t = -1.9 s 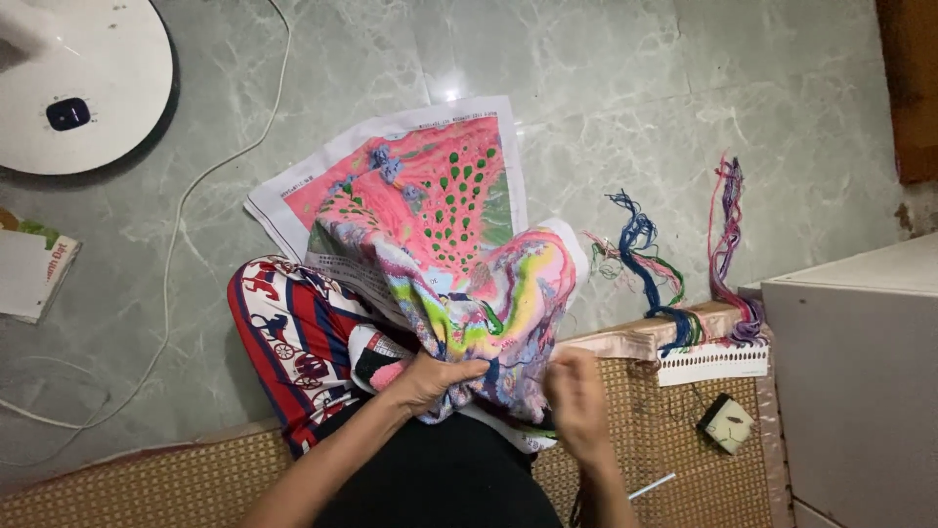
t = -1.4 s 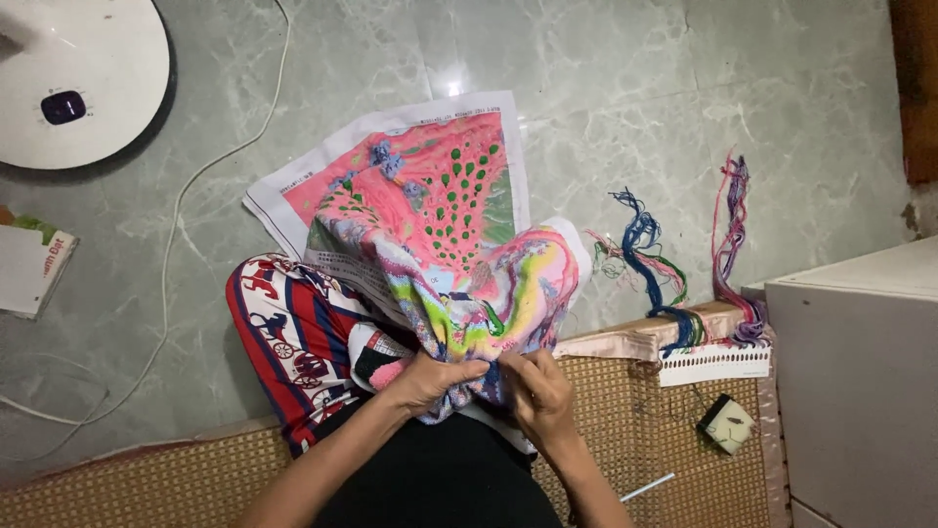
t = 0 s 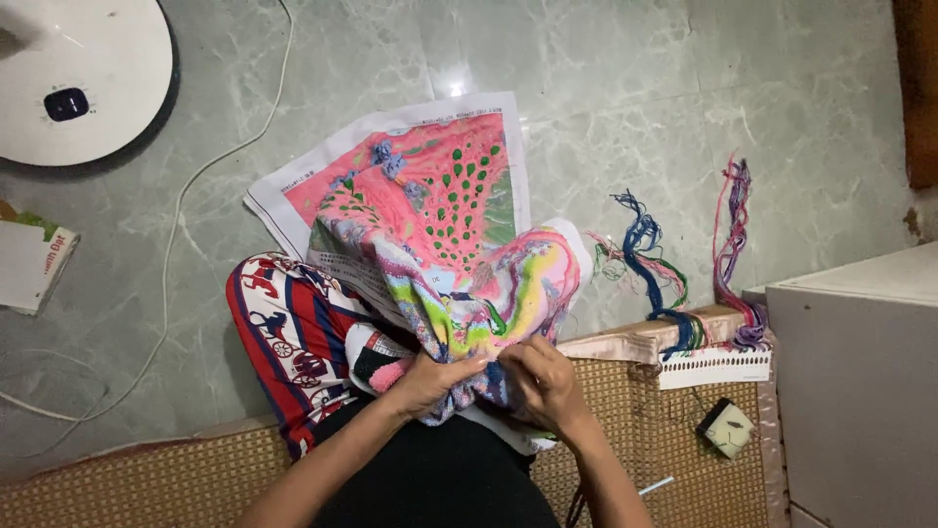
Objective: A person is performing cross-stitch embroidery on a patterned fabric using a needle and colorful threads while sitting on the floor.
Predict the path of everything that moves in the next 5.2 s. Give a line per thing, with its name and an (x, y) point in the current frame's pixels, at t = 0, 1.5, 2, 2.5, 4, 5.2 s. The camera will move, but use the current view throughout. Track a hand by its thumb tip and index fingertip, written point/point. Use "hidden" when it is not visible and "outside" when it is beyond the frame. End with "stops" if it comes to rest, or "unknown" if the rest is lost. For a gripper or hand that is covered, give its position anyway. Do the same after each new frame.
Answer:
needle with dark blue thread: (495, 358) (483, 354) (626, 183) (528, 343) (492, 355) (494, 355)
left hand: (481, 365)/(487, 341) (487, 382)/(489, 359) (494, 380)/(492, 344) (483, 366)/(488, 337) (481, 366)/(485, 329) (490, 363)/(484, 346)
right hand: (503, 365)/(502, 357) (485, 361)/(487, 349) (683, 186)/(684, 189) (544, 350)/(535, 341) (509, 366)/(497, 356) (500, 359)/(498, 356)

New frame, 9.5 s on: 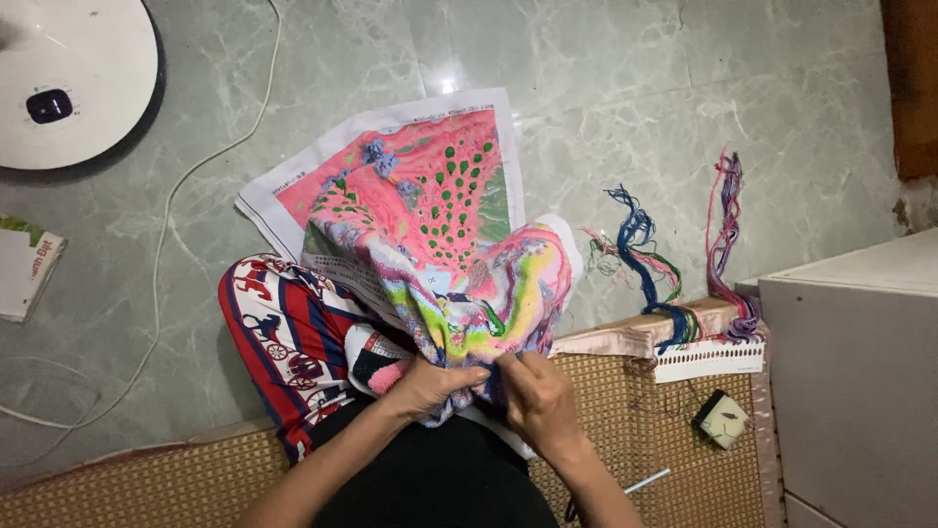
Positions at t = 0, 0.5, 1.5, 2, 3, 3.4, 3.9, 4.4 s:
needle with dark blue thread: (495, 361) (498, 356) (492, 362) (483, 363) (661, 259) (512, 364) (497, 362) (495, 359)
right hand: (509, 373)/(501, 356) (504, 366)/(502, 356) (502, 363)/(496, 362) (492, 369)/(490, 358) (692, 272)/(697, 271) (517, 375)/(510, 364) (509, 378)/(500, 360) (506, 369)/(500, 357)

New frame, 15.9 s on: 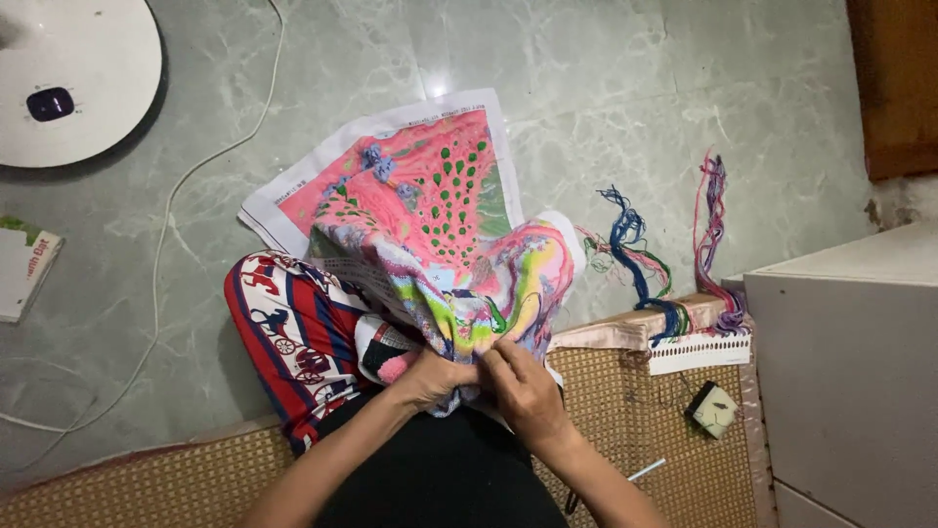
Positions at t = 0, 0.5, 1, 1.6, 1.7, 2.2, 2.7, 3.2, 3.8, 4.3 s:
needle with dark blue thread: (481, 349) (549, 408) (749, 480) (501, 365) (501, 365) (500, 364) (500, 362) (502, 363) (497, 362) (489, 365)
left hand: (489, 379)/(493, 339) (482, 380)/(490, 355) (482, 384)/(485, 373) (484, 383)/(491, 354) (484, 383)/(490, 354) (485, 381)/(486, 341) (486, 378)/(485, 357) (485, 373)/(487, 341) (485, 369)/(491, 344) (490, 384)/(496, 351)
right hand: (484, 368)/(486, 346) (587, 418)/(584, 411) (849, 523)/(847, 503) (511, 380)/(502, 361) (513, 383)/(503, 362) (512, 379)/(505, 361) (509, 372)/(506, 357) (507, 374)/(503, 367) (504, 371)/(500, 366) (494, 374)/(492, 360)

